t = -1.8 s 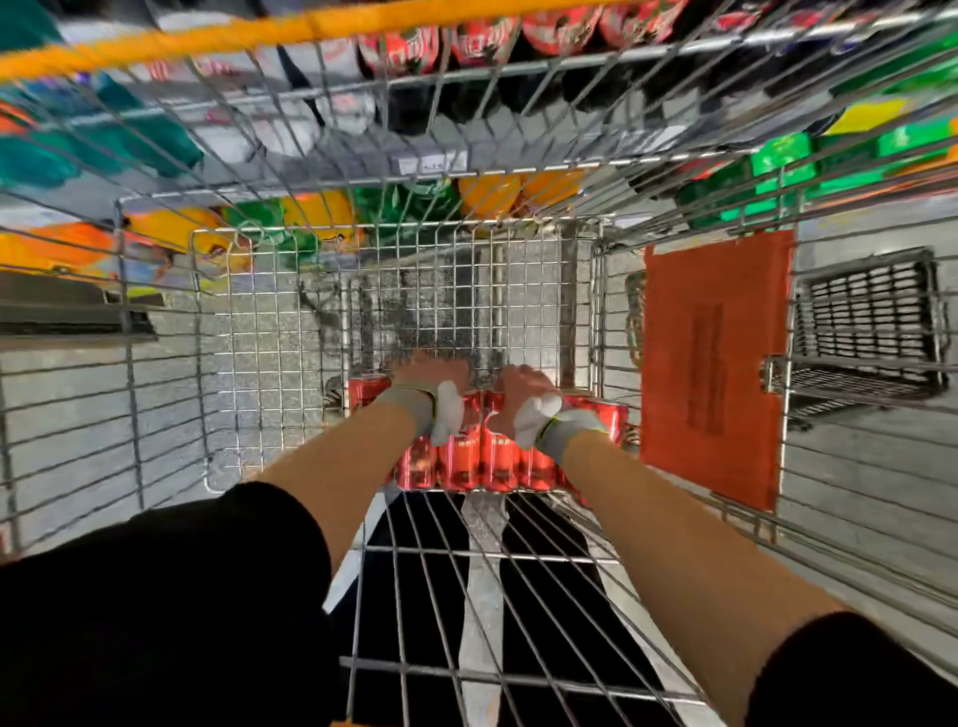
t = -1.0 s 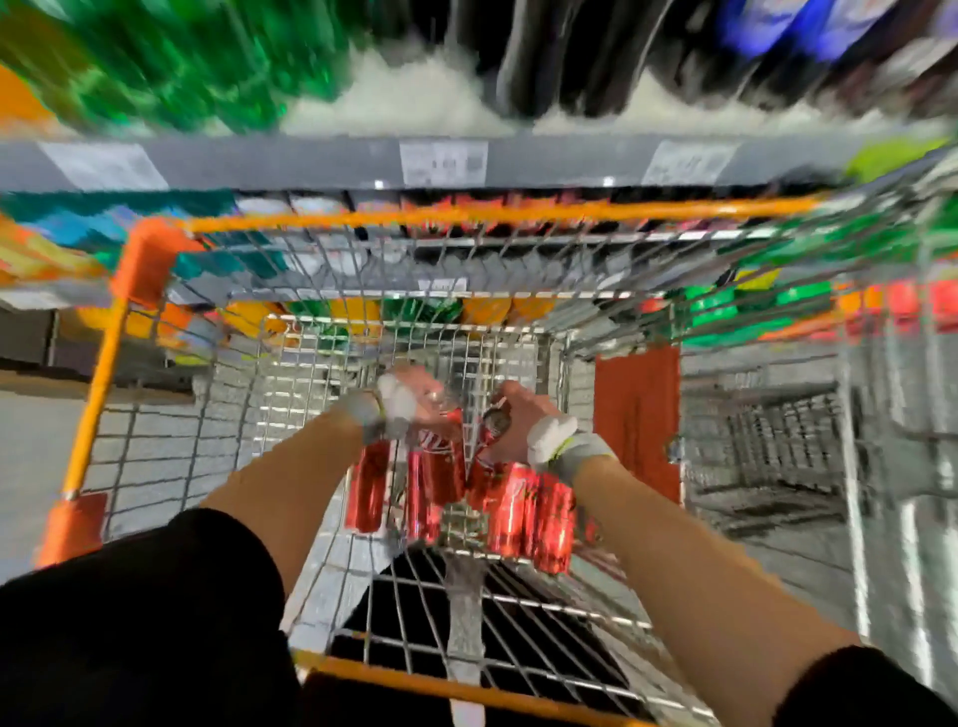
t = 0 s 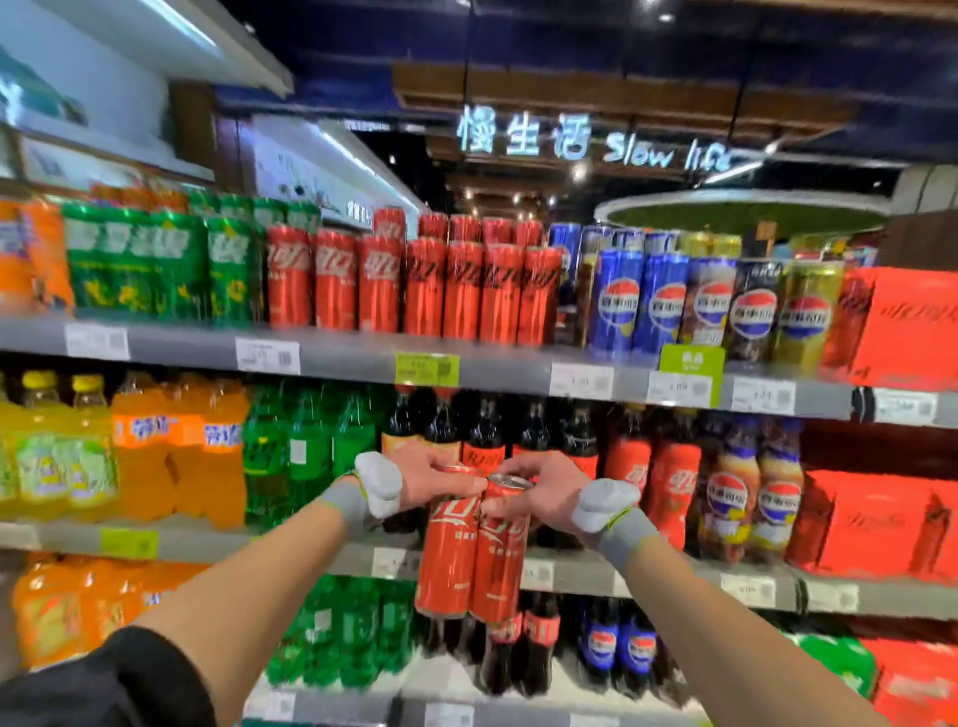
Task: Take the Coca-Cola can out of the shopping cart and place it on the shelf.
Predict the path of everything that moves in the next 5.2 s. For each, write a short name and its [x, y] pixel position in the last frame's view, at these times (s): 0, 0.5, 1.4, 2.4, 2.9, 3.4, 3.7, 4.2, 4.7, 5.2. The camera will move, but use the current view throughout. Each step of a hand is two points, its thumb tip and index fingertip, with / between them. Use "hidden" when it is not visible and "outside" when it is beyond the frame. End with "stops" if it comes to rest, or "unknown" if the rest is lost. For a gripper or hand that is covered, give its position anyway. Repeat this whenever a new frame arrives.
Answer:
red Coca-Cola can, white lettering: [449, 547] [390, 344] [292, 295] [280, 293] [279, 277] stops
red Coca-Cola can, white lettering: [500, 552] [457, 375] [348, 299] [342, 297] [331, 276] stops
left hand: [487, 487]/[475, 489] [409, 274]/[397, 276] [294, 234]/[283, 218] [267, 215]/[281, 215] [369, 497]/[366, 500] outside outside unknown
right hand: [481, 510]/[492, 488] [435, 318]/[440, 297] [294, 241]/[327, 226] [325, 265]/[354, 245] [379, 485]/[389, 485] outside outside outside outside outside

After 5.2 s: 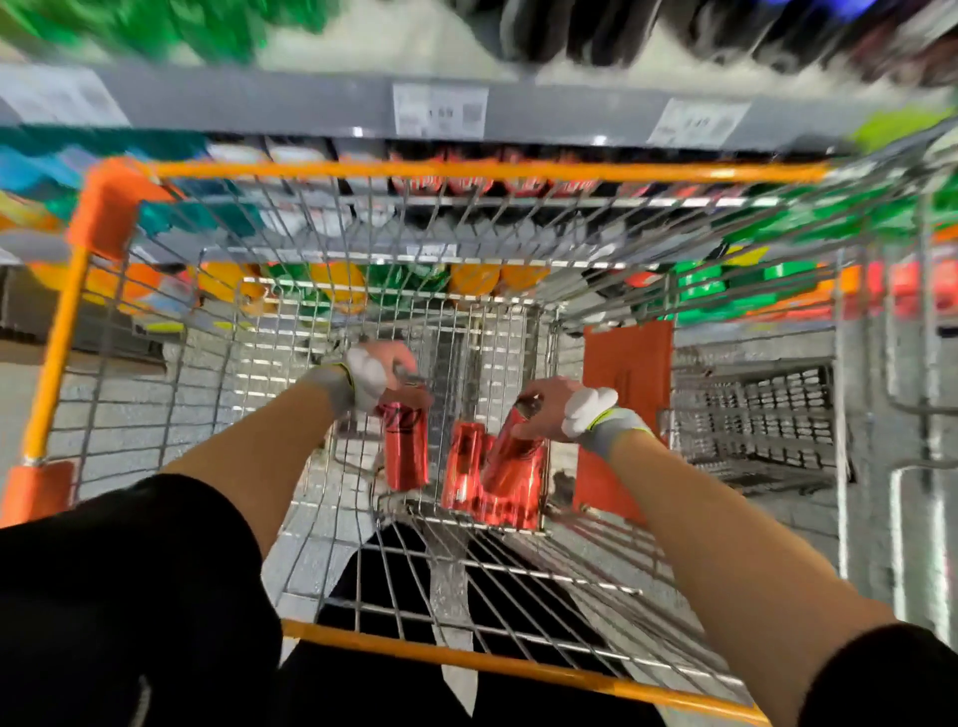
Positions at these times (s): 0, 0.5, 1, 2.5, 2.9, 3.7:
red Coca-Cola can, black lettering: [404, 441] [414, 235] hidden hidden hidden hidden
red Coca-Cola can, black lettering: [513, 453] [561, 178] hidden hidden hidden hidden
left hand: [447, 402]/[415, 385] [467, 31]/[468, 27] unknown
right hand: [506, 428]/[518, 405] outside/[708, 79] unknown

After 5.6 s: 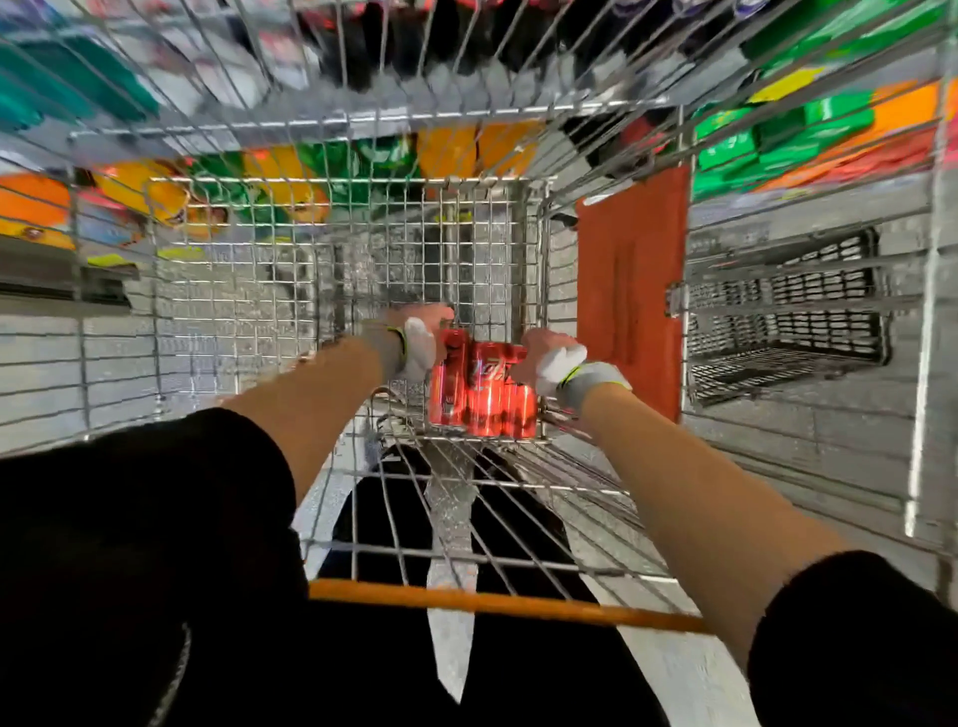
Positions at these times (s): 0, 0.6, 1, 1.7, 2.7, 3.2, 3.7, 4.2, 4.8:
red Coca-Cola can, black lettering: [449, 379] [446, 402] [439, 368] outside hidden hidden hidden hidden hidden
red Coca-Cola can, black lettering: hidden [520, 405] [526, 384] outside hidden hidden hidden hidden hidden
left hand: [442, 346]/[446, 322] [460, 354]/[444, 335] [455, 335]/[447, 309] unknown

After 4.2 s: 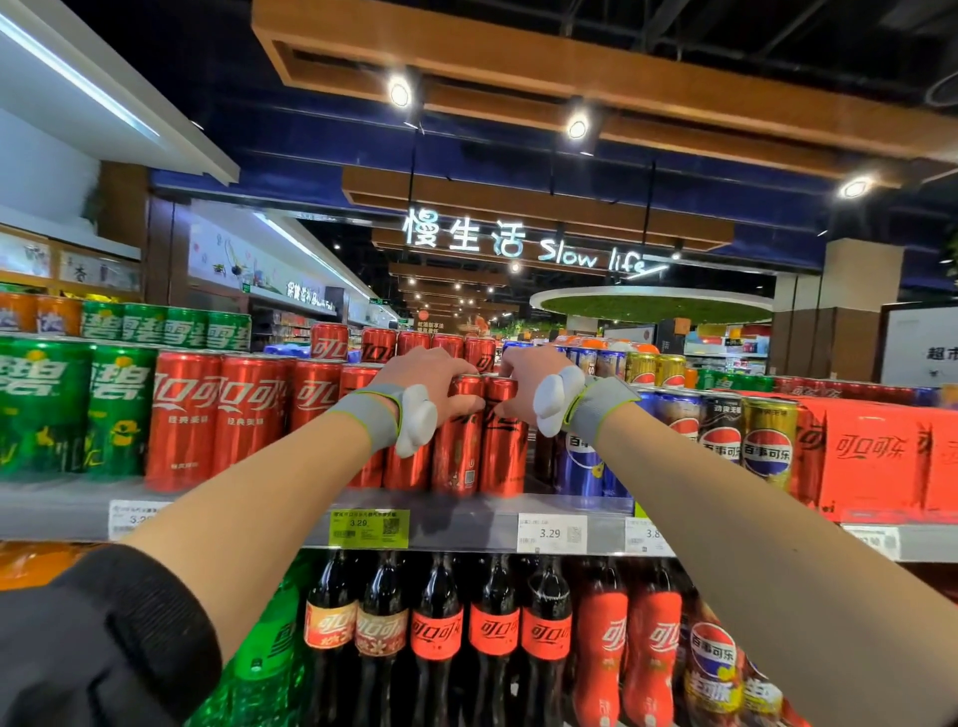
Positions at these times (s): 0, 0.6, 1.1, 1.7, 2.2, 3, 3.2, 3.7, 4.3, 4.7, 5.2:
red Coca-Cola can, black lettering: [504, 438] [506, 416] stops
red Coca-Cola can, white lettering: outside outside outside outside outside outside outside outside [293, 424] [289, 398] [286, 427]
left hand: [482, 399]/[475, 367] [413, 437]/[413, 438] outside outside unknown
right hand: [497, 405]/[508, 379] [469, 433]/[471, 433] outside outside outside outside outside outside/[363, 680] [273, 393]/[294, 322] [276, 361]/[296, 312] [261, 384]/[299, 350]

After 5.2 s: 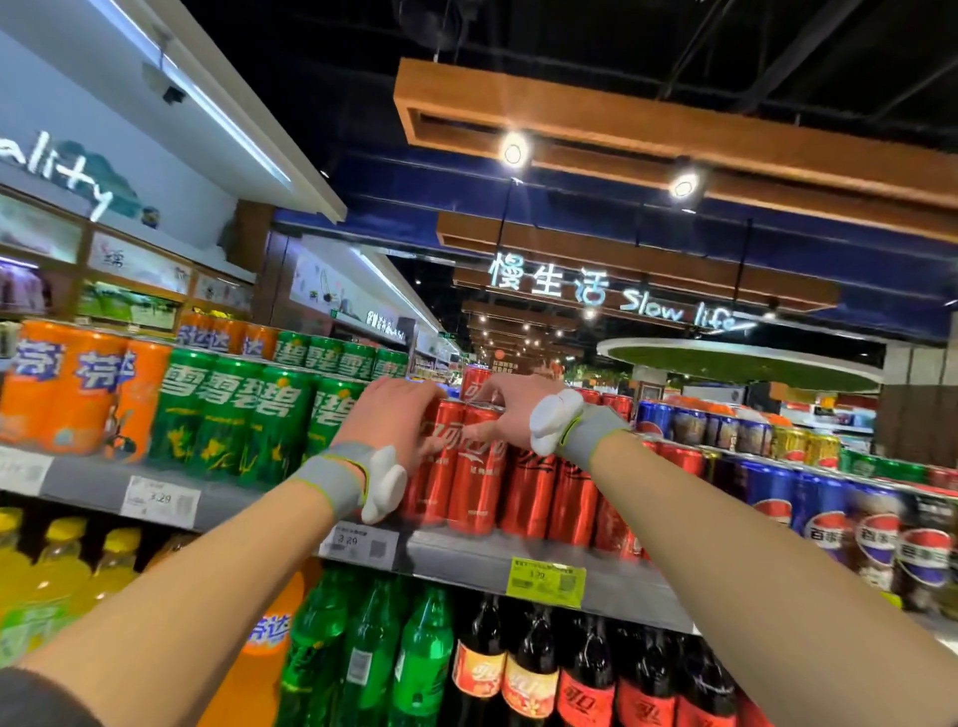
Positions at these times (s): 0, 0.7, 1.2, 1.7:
left hand: [447, 439]/[446, 396] [458, 434]/[448, 386] [476, 459]/[481, 417] [516, 624]/[512, 592]
right hand: [463, 428]/[484, 397] [478, 429]/[501, 399] [525, 455]/[534, 413] [626, 603]/[625, 589]

